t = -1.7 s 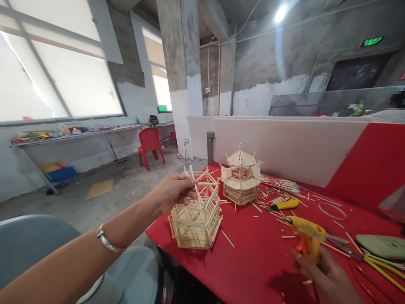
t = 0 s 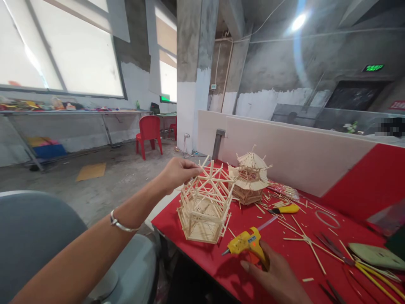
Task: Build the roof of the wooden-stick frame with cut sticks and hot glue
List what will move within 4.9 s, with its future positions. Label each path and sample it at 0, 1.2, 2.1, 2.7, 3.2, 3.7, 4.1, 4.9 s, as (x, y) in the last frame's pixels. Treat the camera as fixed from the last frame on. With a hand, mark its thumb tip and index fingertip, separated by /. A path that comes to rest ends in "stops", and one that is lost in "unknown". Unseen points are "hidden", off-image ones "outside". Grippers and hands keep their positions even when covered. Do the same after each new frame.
yellow hot glue gun: (248, 243) (249, 247) (253, 253) (266, 259) stops
short cut wooden stick: (200, 170) (206, 171) (202, 168) (174, 188) (173, 237) (193, 251) (195, 253) hidden
left hand: (203, 173)/(202, 178) (209, 175)/(207, 179) (206, 169)/(203, 174) (177, 184)/(176, 188) (173, 229)/(175, 234) (194, 245)/(198, 241) (197, 246)/(198, 244) (187, 188)/(184, 191)
right hand: (246, 259)/(250, 251) (248, 264)/(249, 255) (255, 271)/(255, 260) (225, 228)/(228, 214) (232, 204)/(225, 195) (230, 195)/(223, 189) (232, 194)/(224, 192) (221, 246)/(228, 221)

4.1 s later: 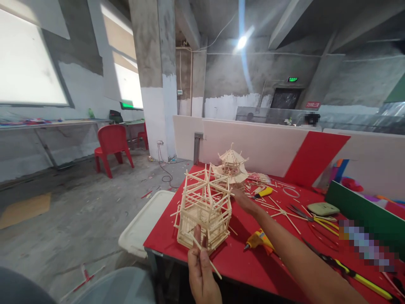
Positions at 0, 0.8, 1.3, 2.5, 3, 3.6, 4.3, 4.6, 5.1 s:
yellow hot glue gun: (259, 240) (259, 240) (259, 240) (262, 240) (261, 240) (262, 179) (230, 152) stops
short cut wooden stick: (206, 258) hidden hidden (218, 176) (213, 174) (214, 174) (208, 181) stops
left hand: (207, 250)/(207, 248) (181, 196)/(178, 199) (188, 191)/(185, 194) (222, 174)/(216, 182) (219, 169)/(211, 176) (219, 168)/(212, 177) (210, 176)/(209, 184) stops
right hand: (226, 190)/(217, 191) (228, 242)/(228, 217) (214, 285)/(216, 233) (265, 244)/(268, 238) (269, 247)/(271, 247) (262, 193)/(271, 192) (235, 162)/(241, 155) stops

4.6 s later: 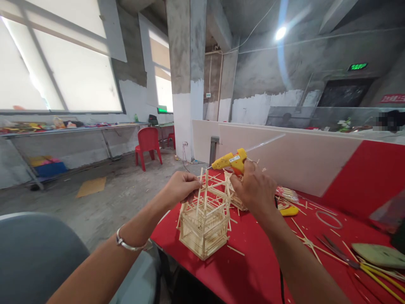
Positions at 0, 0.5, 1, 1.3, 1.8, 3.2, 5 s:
yellow hot glue gun: (233, 161) (232, 161) (233, 161) (233, 161) (237, 164) (242, 192) (283, 259)
left hand: (203, 185)/(199, 193) (203, 186)/(199, 193) (205, 187)/(199, 195) (207, 187)/(200, 195) (207, 187)/(203, 193) (210, 185)/(204, 192) (211, 186)/(206, 193)
right hand: (236, 174)/(244, 166) (237, 174)/(243, 167) (239, 173)/(244, 167) (239, 174)/(244, 168) (239, 176)/(246, 170) (246, 208)/(247, 198) (284, 272)/(288, 275)

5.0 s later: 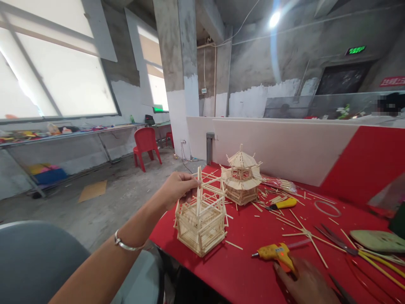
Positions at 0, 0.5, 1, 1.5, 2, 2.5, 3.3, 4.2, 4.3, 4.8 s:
left hand: (202, 185)/(197, 192) (202, 185)/(196, 193) (202, 185)/(196, 192) (202, 185)/(196, 192) (203, 184)/(197, 192) (201, 185)/(196, 193) (202, 184)/(195, 192) (199, 173)/(196, 189) (194, 172)/(193, 188) (232, 273)/(233, 291)
right hand: (281, 264)/(285, 267) (262, 230)/(260, 222) (200, 219)/(208, 177) (216, 203)/(206, 171) (208, 191)/(201, 166) (201, 184)/(202, 161) (202, 186)/(202, 161) (206, 185)/(204, 160) (212, 188)/(210, 161) (294, 256)/(286, 245)

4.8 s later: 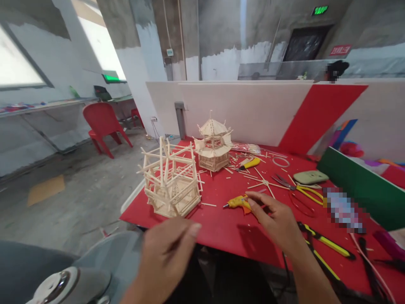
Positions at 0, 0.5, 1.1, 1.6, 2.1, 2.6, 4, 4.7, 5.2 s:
long bamboo chopstick: hidden hidden hidden hidden hidden (241, 146) (270, 172) (252, 219) (248, 237)
long bamboo chopstick: hidden hidden hidden hidden hidden (241, 148) (271, 174) (253, 219) (248, 238)
clear chopstick wrapper with red print: hidden hidden hidden hidden hidden (240, 147) (271, 173) hidden hidden
left hand: (196, 232)/(198, 245) (234, 203)/(235, 204) (240, 179)/(238, 181) (246, 162)/(245, 162) (242, 163)/(239, 159) (245, 166)/(241, 162) (261, 191)/(260, 203) (252, 230)/(251, 241) (205, 262)/(211, 253)
right hand: (250, 203)/(245, 197) (270, 180)/(266, 182) (258, 164)/(260, 160) (258, 150)/(260, 147) (244, 143)/(246, 141) (250, 145)/(250, 145) (284, 146)/(267, 149) (261, 198)/(246, 207) (272, 239)/(263, 235)

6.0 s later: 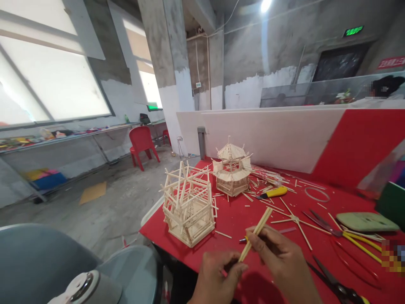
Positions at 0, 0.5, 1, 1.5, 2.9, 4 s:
hexagonal wooden-stick frame: (189, 208) (189, 205) (178, 196) stops
short cut wooden stick: (180, 182) (182, 181) (169, 173) (169, 173) hidden hidden
long bamboo chopstick: (254, 235) (233, 231) (213, 241) (202, 227) (194, 189) (197, 185)
long bamboo chopstick: (256, 236) (235, 233) (217, 244) (242, 204) (207, 219) (207, 219)
left hand: (244, 265)/(246, 277) (207, 252)/(208, 248) (189, 244)/(192, 249) (199, 247)/(199, 257) (196, 193)/(200, 204) (200, 189)/(203, 202)
right hand: (251, 237)/(248, 239) (235, 223)/(236, 237) (216, 223)/(221, 239) (235, 207)/(232, 200) (199, 200)/(199, 215) (205, 186)/(204, 188)

